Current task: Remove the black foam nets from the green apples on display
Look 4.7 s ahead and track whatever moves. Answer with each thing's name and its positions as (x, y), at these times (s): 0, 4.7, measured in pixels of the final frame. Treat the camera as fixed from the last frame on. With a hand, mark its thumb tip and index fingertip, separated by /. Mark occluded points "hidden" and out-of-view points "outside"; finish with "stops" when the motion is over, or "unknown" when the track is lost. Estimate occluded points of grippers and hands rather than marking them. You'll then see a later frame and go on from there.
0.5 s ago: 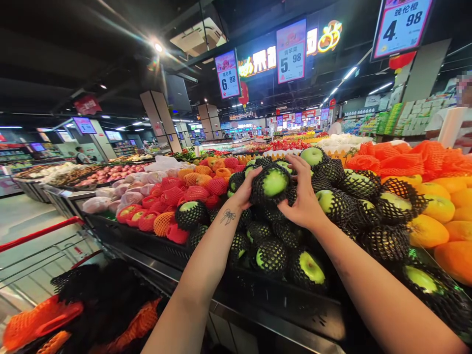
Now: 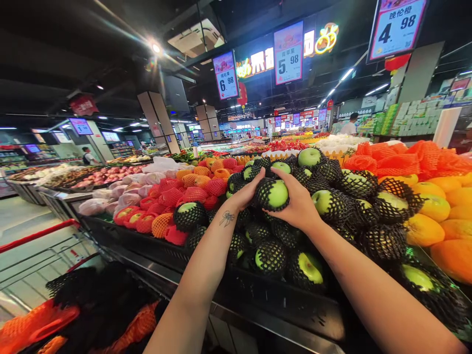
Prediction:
left hand: (265, 168)/(280, 178) (241, 170)/(226, 152)

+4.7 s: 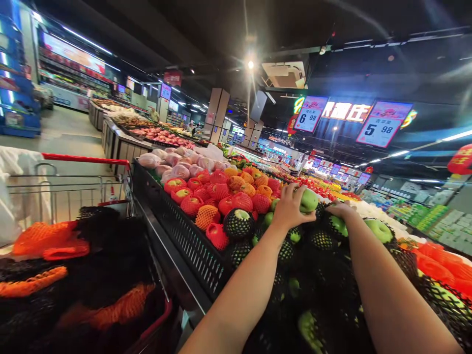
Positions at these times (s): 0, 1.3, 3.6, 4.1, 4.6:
small bare green apple: (308, 201) (307, 214) hidden hidden hidden
large green apple: hidden (446, 275) hidden (371, 264) (365, 264)
black foam net: hidden hidden (165, 224) (398, 246) (362, 238)
left hand: (312, 211)/(307, 188) (319, 220)/(314, 211) (176, 235)/(151, 214) (410, 255)/(390, 238) (358, 243)/(357, 237)

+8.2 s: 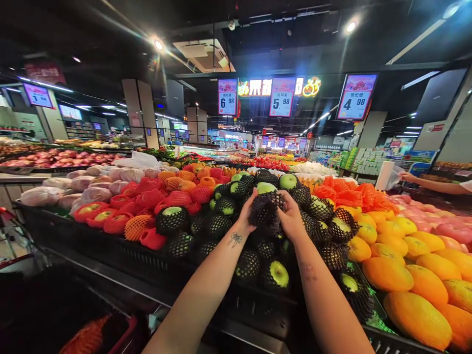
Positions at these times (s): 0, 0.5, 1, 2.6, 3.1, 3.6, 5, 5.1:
large green apple: (266, 211) (268, 211) (280, 208) (264, 202) (305, 189) (262, 209) (243, 180) (244, 173)
black foam net: (266, 211) (268, 210) (281, 207) (264, 203) (317, 189) (268, 207) (243, 179) (244, 171)
right hand: (268, 205)/(272, 200) (273, 199)/(270, 197) (282, 204)/(278, 195) (256, 212)/(269, 187) (302, 225)/(306, 200) (270, 221)/(264, 215) (258, 184)/(251, 197) (259, 176)/(256, 187)

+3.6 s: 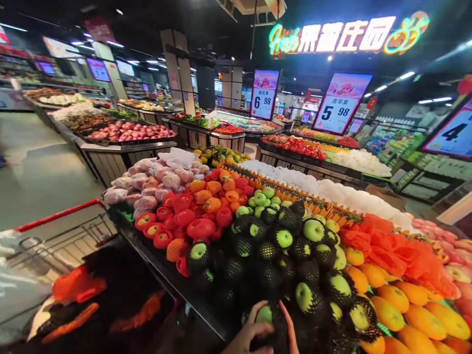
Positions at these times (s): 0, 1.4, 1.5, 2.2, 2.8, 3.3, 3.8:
large green apple: (268, 323) (258, 266) (260, 257) (297, 205) (297, 205) (297, 205) hidden
black foam net: (274, 326) (258, 266) (260, 256) (298, 203) (298, 203) (298, 203) hidden
left hand: outside/(277, 338) (252, 290)/(264, 263) (255, 274)/(265, 247) (290, 206)/(287, 194) (289, 204)/(293, 193) (267, 224)/(278, 217) (285, 212)/(293, 199)
right hand: (274, 328)/(273, 300) (273, 274)/(265, 266) (275, 267)/(272, 256) (312, 220)/(319, 212) (304, 223)/(302, 211) (287, 246)/(277, 226) (306, 209)/(316, 203)

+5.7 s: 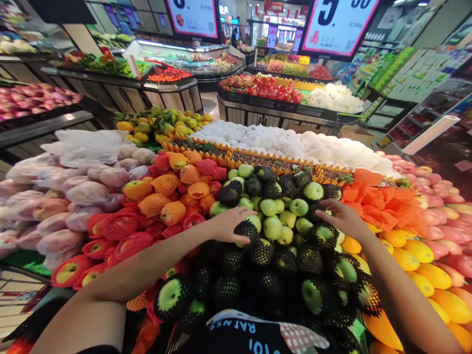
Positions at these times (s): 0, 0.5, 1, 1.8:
green apple in black foam net: (230, 194) (256, 189) (254, 185) (254, 185)
left hand: (248, 240)/(257, 214) (260, 203)/(265, 180) (250, 173)/(240, 156) (258, 178)/(254, 157)
right hand: (317, 211)/(319, 206) (312, 282)/(297, 252) (306, 262)/(294, 254) (295, 201)/(303, 175)

